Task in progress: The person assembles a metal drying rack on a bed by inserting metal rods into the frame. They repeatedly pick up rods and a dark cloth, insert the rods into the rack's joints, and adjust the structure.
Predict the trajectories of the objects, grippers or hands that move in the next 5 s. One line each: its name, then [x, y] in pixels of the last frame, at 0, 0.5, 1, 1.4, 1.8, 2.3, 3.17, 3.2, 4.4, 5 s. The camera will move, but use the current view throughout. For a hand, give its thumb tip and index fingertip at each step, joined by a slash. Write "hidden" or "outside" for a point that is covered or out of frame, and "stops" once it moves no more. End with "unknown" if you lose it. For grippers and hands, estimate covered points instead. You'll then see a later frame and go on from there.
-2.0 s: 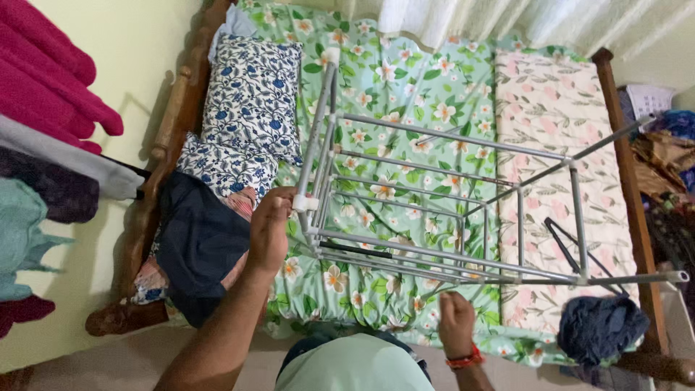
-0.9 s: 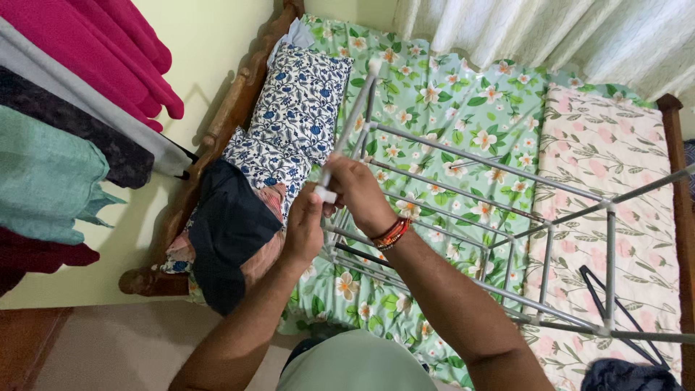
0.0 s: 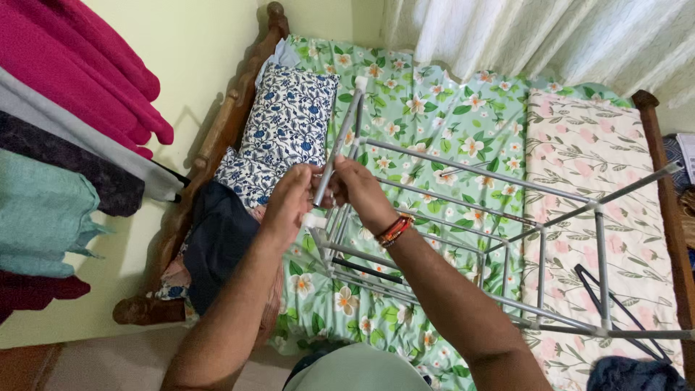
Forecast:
gray metal rod: [338, 147] [342, 144] [336, 148] [336, 148] [340, 149] [322, 139] [282, 116] [298, 123] [493, 324] outside
left hand: [304, 168]/[323, 175] [351, 118]/[360, 116] [348, 121]/[356, 129] [350, 123]/[358, 128] [351, 126]/[361, 125] [332, 109]/[348, 107] [287, 105]/[303, 133] [298, 112]/[315, 141] [508, 307]/[508, 305] outside
right hand: [342, 159]/[331, 176] [372, 79]/[368, 75] [362, 73]/[352, 74] [362, 72]/[352, 76] [360, 74]/[351, 78] [371, 73]/[365, 78] [347, 167]/[347, 143] [344, 174]/[347, 151] [500, 342]/[484, 340] outside

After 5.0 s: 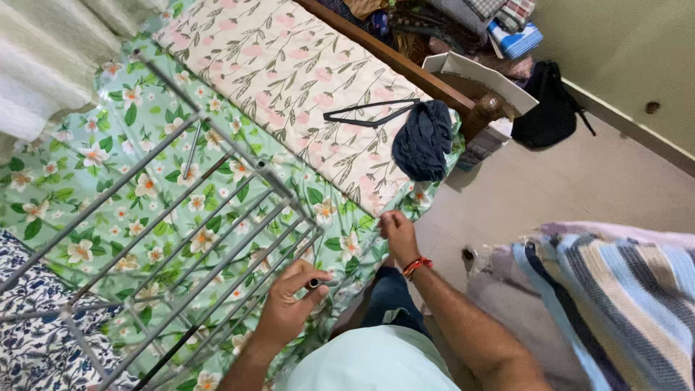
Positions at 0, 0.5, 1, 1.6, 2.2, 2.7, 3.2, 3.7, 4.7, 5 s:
gray metal rod: [323, 282] [373, 180] [336, 196] [351, 178] [361, 183] [330, 196] [348, 126] [333, 130] [350, 186] [351, 184]
dark navy cloth: [422, 140] [422, 140] [413, 132] [391, 165] [362, 152] [401, 105] [377, 143] [393, 188] [352, 118] [364, 140]
left hand: [327, 291]/[330, 279] [370, 189]/[369, 185] [344, 190]/[345, 195] [373, 159]/[364, 154] [380, 184]/[370, 174] [344, 188]/[338, 176] [343, 100]/[353, 112] [307, 101]/[317, 102] [357, 206]/[357, 210] [359, 194]/[358, 198]
right hand: [386, 216]/[381, 220] [399, 186]/[400, 179] [398, 161]/[403, 153] [429, 177]/[414, 175] [372, 174]/[353, 160] [396, 128]/[394, 125] [374, 140]/[356, 123] [379, 192]/[382, 197] [394, 68]/[378, 79] [355, 131]/[357, 107]

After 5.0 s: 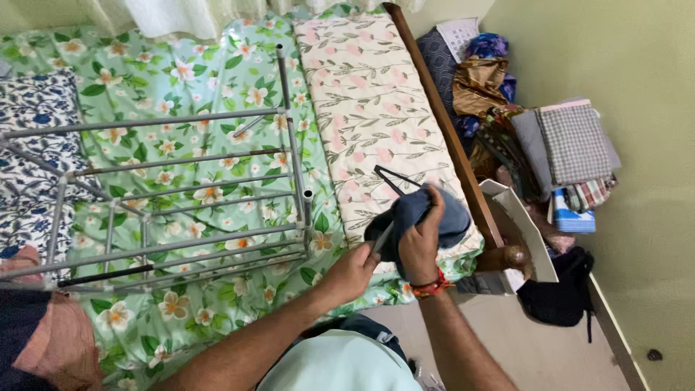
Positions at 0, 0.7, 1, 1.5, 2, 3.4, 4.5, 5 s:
gray metal rod: [378, 244] [390, 201] [392, 217] [375, 185] [346, 178] [346, 204] [336, 203] [336, 203]
dark navy cloth: [418, 222] [399, 197] [401, 220] [387, 236] [388, 240] [432, 209] [358, 235] [374, 261]
left hand: [379, 257]/[376, 259] [385, 227]/[387, 228] [395, 187]/[392, 185] [368, 137]/[384, 137] [331, 137]/[345, 141] [352, 189]/[357, 191] [255, 273]/[236, 261] [225, 283]/[216, 264]
right hand: [413, 207]/[427, 189] [398, 200]/[387, 197] [400, 199]/[395, 198] [391, 234]/[388, 241] [379, 251]/[375, 257] [451, 205]/[446, 209] [368, 231]/[361, 235] [395, 238]/[388, 241]

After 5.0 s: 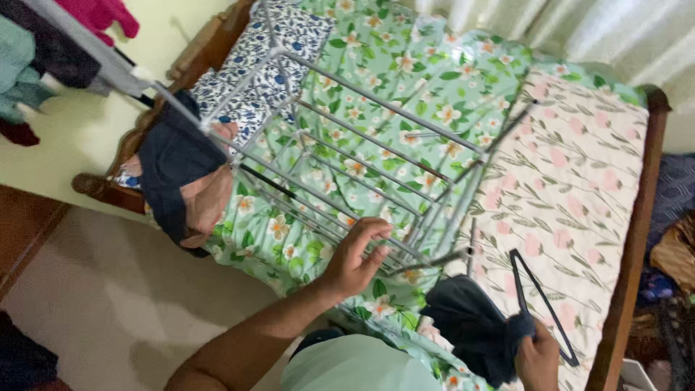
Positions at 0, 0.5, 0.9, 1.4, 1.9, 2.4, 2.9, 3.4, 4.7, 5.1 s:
dark navy cloth: [476, 326] [379, 311] [320, 264] [380, 288] [419, 310] [395, 295] stops
white plastic connector: [141, 76] [141, 76] [141, 76] [141, 76] [141, 76] [141, 76] [128, 39] outside hidden hidden
left hand: [386, 249]/[390, 229] [208, 170]/[209, 164] [154, 135]/[151, 123] [157, 105]/[162, 91] [161, 108]/[171, 108] [168, 107]/[182, 104] [182, 108]/[189, 97] [188, 111]/[200, 108] [265, 5]/[268, 7] [255, 5]/outside
right hand: [518, 326]/[506, 323] [395, 312]/[381, 303] [318, 260]/[311, 263] [384, 289]/[391, 284] [377, 275]/[383, 265] [271, 198]/[273, 199] [138, 103]/[125, 85] outside outside outside

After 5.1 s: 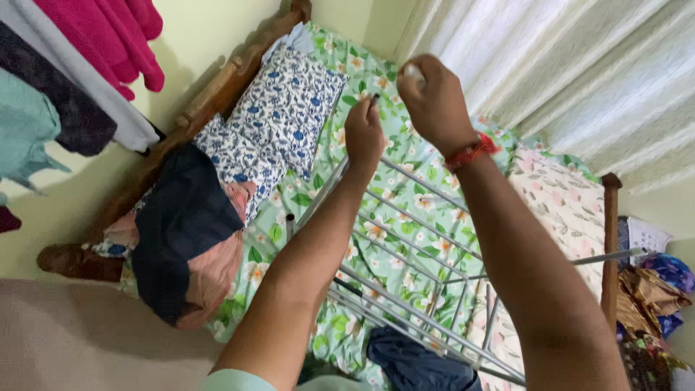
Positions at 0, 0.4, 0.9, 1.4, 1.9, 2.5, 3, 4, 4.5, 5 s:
white plastic connector: hidden hidden [372, 324] [349, 377] [299, 374] hidden hidden hidden hidden hidden
white plastic connector: [413, 74] [438, 227] [407, 340] [357, 362] [312, 359] [287, 286] hidden hidden hidden hidden
left hand: [373, 103]/[369, 94] [426, 217]/[433, 204] [366, 321]/[376, 310] [353, 381]/[357, 357] [301, 389]/[300, 356] [220, 351]/[224, 332] [212, 352]/[219, 340] [289, 351]/[297, 341] outside outside/[507, 387]
right hand: [405, 74]/[408, 69] [425, 228]/[428, 211] [400, 346]/[404, 327] [355, 368]/[347, 356] [308, 366]/[306, 356] [283, 287]/[284, 279] [281, 298]/[283, 293] [307, 358]/[303, 355] outside outside

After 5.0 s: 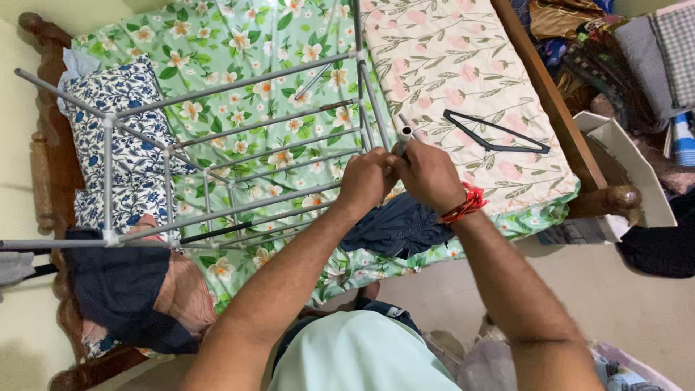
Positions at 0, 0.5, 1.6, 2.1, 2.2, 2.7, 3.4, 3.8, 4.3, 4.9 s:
gray metal rod: [401, 149] [459, 99] [402, 240] [398, 213] [394, 212] [397, 224] [467, 211] [425, 211] [453, 143] [478, 119]
dark navy cloth: [396, 228] [396, 228] [396, 228] [381, 225] [384, 223] [443, 200] [429, 178] [438, 205] [486, 151] [409, 186]
left hand: [398, 171]/[389, 171] [396, 183]/[394, 171] [399, 245]/[397, 239] [403, 218]/[399, 217] [400, 217]/[398, 218] [421, 195]/[412, 197] [470, 224]/[467, 219] [431, 221]/[429, 216] [443, 137]/[454, 145] [474, 119]/[474, 129]
right hand: [392, 158]/[405, 156] [444, 105]/[450, 117] [411, 227]/[413, 219] [389, 211]/[387, 209] [392, 215]/[391, 212] [456, 215]/[450, 205] [455, 188]/[446, 192] [472, 164]/[466, 164] [510, 174]/[483, 172] [449, 167]/[449, 155]

